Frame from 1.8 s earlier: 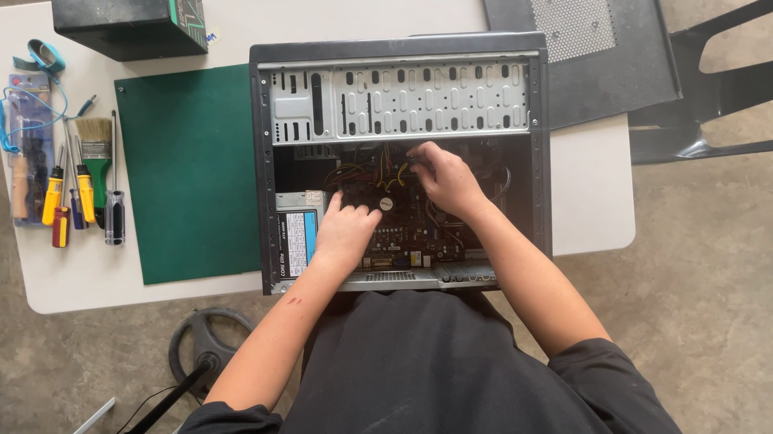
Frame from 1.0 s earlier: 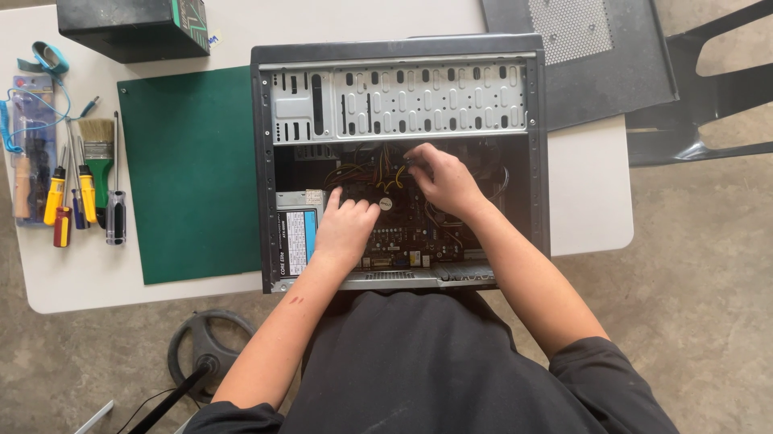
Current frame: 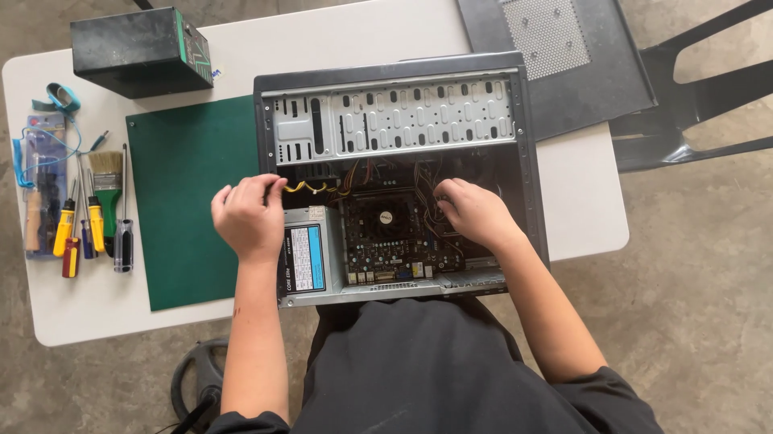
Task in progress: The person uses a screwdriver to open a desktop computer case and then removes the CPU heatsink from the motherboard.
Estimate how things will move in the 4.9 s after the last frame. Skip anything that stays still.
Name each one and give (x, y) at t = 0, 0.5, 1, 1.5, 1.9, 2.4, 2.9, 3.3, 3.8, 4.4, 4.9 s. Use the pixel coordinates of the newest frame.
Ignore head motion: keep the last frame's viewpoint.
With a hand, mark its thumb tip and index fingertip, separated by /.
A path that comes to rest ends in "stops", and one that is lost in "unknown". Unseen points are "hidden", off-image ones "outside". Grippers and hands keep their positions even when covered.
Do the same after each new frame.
yellow and black power cable: (309, 187) (315, 208) (333, 218) (333, 218) (333, 218) (333, 218) (333, 218) (333, 218) hidden hidden hidden
multicolored motherboard power cable bundle: (362, 175) (368, 184) (370, 184) (372, 183) (370, 182) (374, 182) (370, 185) (373, 190) (346, 188) (350, 191) (349, 195)
left hand: (285, 177)/(276, 181) (303, 193)/(298, 193) (402, 209)/(390, 202) (408, 205)/(387, 199) (409, 206)/(386, 201) (411, 211)/(386, 198) (407, 209)/(390, 203) (407, 220)/(398, 208) (395, 180)/(399, 176) stops
right hand: (443, 206)/(439, 197) (393, 169)/(393, 168) (388, 174)/(391, 172) (385, 174)/(388, 171) (392, 181)/(393, 184) (397, 183)/(394, 178) (390, 174)/(385, 169) (420, 183)/(414, 181) (423, 184)/(416, 179) (423, 179)/(415, 174) (426, 153)/(420, 148)

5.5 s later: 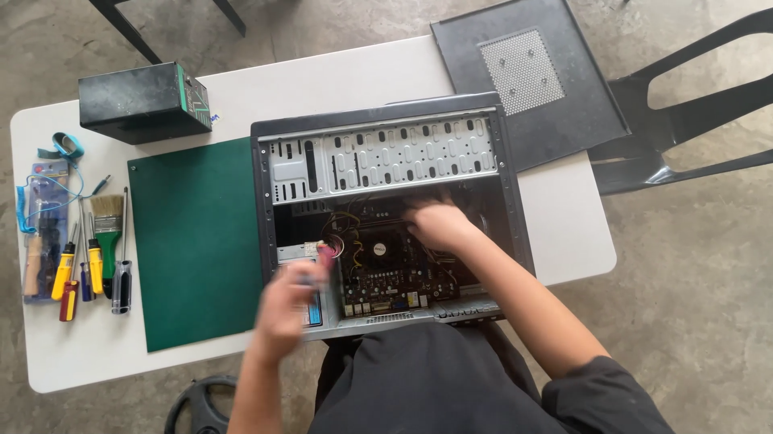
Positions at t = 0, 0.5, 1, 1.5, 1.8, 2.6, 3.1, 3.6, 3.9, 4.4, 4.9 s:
multicolored motherboard power cable bundle: (326, 251) (302, 213) (360, 189) stops
left hand: (296, 316)/(323, 292) (304, 227)/(292, 222) (454, 279)/(456, 280) (460, 280)/(460, 285) (459, 283)/(459, 288) (455, 287)/(463, 292) (462, 283)/(466, 287) (460, 277)/(467, 269) (475, 292)/(459, 283) (459, 276)/(464, 274) (452, 271)/(461, 275)
right hand: (410, 229)/(402, 219) (470, 280)/(460, 265) (521, 262)/(510, 252) (505, 264)/(497, 257) stops

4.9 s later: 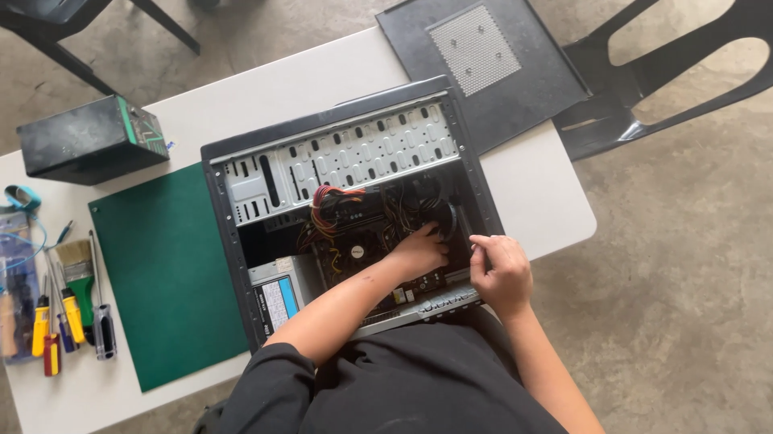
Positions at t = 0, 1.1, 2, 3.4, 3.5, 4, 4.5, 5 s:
small black component with short wires: hidden hidden (389, 272) (255, 276) (213, 272) (147, 329) (104, 248) (110, 206)
left hand: (435, 259)/(444, 263) (451, 265)/(460, 264) (381, 288)/(377, 282) (250, 280)/(253, 277) (193, 282)/(203, 281) (123, 336)/(135, 326) (111, 243)/(107, 241) (101, 202)/(114, 201)
right hand: (480, 246)/(470, 241) (480, 244)/(471, 239) (390, 281)/(389, 280) (373, 290)/(363, 275) (373, 290)/(365, 281) (382, 284)/(376, 278) (388, 281)/(385, 271) (391, 272)/(390, 263)

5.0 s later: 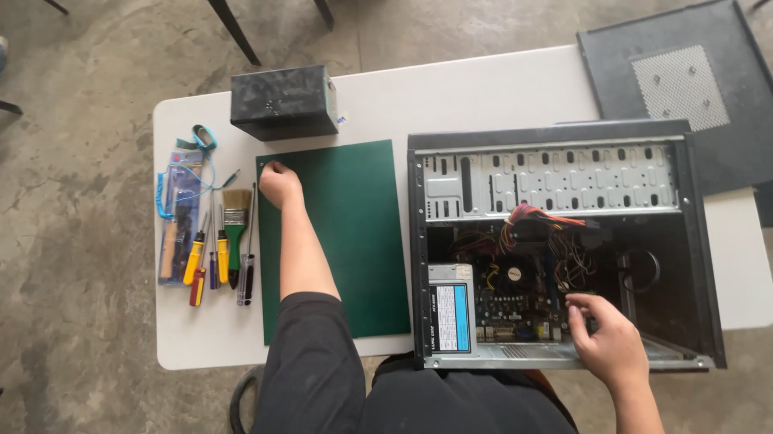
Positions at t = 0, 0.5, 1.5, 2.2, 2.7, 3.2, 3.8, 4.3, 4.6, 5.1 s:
CPU heatsink with fan: (513, 274) (513, 274) (513, 274) (513, 274) (513, 274) (509, 276) (504, 270) (515, 272) (517, 282) (469, 316)
small black component with short wires: (277, 168) (302, 171) stops
left hand: (273, 163)/(281, 164) (292, 244)/(296, 236) (532, 300)/(531, 249) (512, 296)/(511, 248) (515, 296)/(510, 249) (493, 272)/(501, 248) (472, 275)/(490, 245) (481, 270)/(495, 256) (491, 305)/(502, 254) (484, 357)/(460, 287)
right hand: (573, 312)/(568, 301) (568, 312)/(559, 301) (558, 267)/(532, 255) (548, 274)/(533, 259) (540, 274)/(530, 263) (547, 274)/(539, 266) (555, 266)/(546, 255) (552, 265)/(548, 248) (543, 266)/(539, 258) (530, 285)/(503, 275)

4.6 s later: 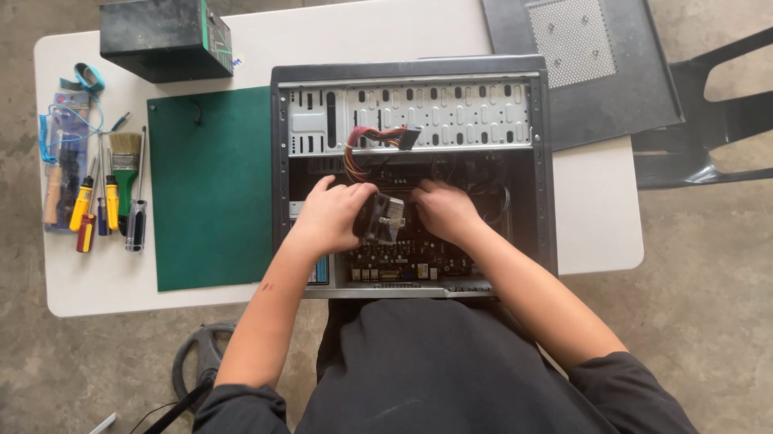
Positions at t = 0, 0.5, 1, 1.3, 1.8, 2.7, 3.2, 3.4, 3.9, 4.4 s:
CPU heatsink with fan: (382, 218) (304, 240) (302, 234) (305, 241) (309, 241) (175, 233) (113, 192) (144, 179) (154, 154) (195, 108)
left hand: (358, 242)/(369, 191) (319, 280)/(298, 213) (311, 271)/(292, 206) (320, 276)/(296, 212) (323, 278)/(295, 216) (167, 267)/(163, 222) (113, 210)/(98, 186) (151, 189)/(124, 171) (154, 175)/(151, 140) (209, 136)/(189, 96)
right hand: (419, 207)/(417, 200) (380, 217)/(355, 207) (360, 218)/(358, 204) (365, 210)/(373, 213) (362, 221)/(364, 220) (336, 298)/(326, 251) (307, 291)/(300, 262) (315, 278)/(307, 256) (322, 271)/(315, 257) (325, 268)/(318, 254)

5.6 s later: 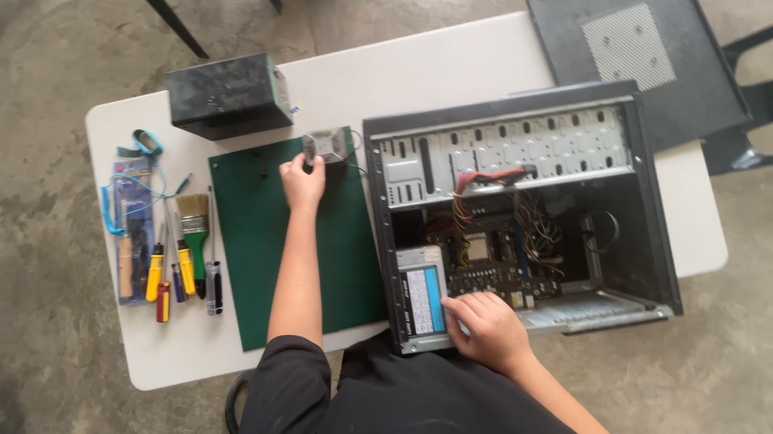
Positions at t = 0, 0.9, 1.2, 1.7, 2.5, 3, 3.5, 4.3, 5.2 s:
left hand: (318, 157)/(303, 153) (419, 285)/(413, 269) (423, 280)/(419, 265) (424, 282)/(419, 267) (459, 333)/(456, 326) (241, 217)/(247, 218) (199, 163)/(208, 176) (390, 262)/(402, 252) (590, 211)/(574, 206)
right hand: (449, 312)/(444, 305) (519, 263)/(507, 259) (506, 282)/(482, 283) (462, 296)/(455, 300) (471, 332)/(469, 327) (398, 340)/(384, 299) (387, 331)/(374, 293) (609, 269)/(601, 249) (613, 282)/(607, 272)

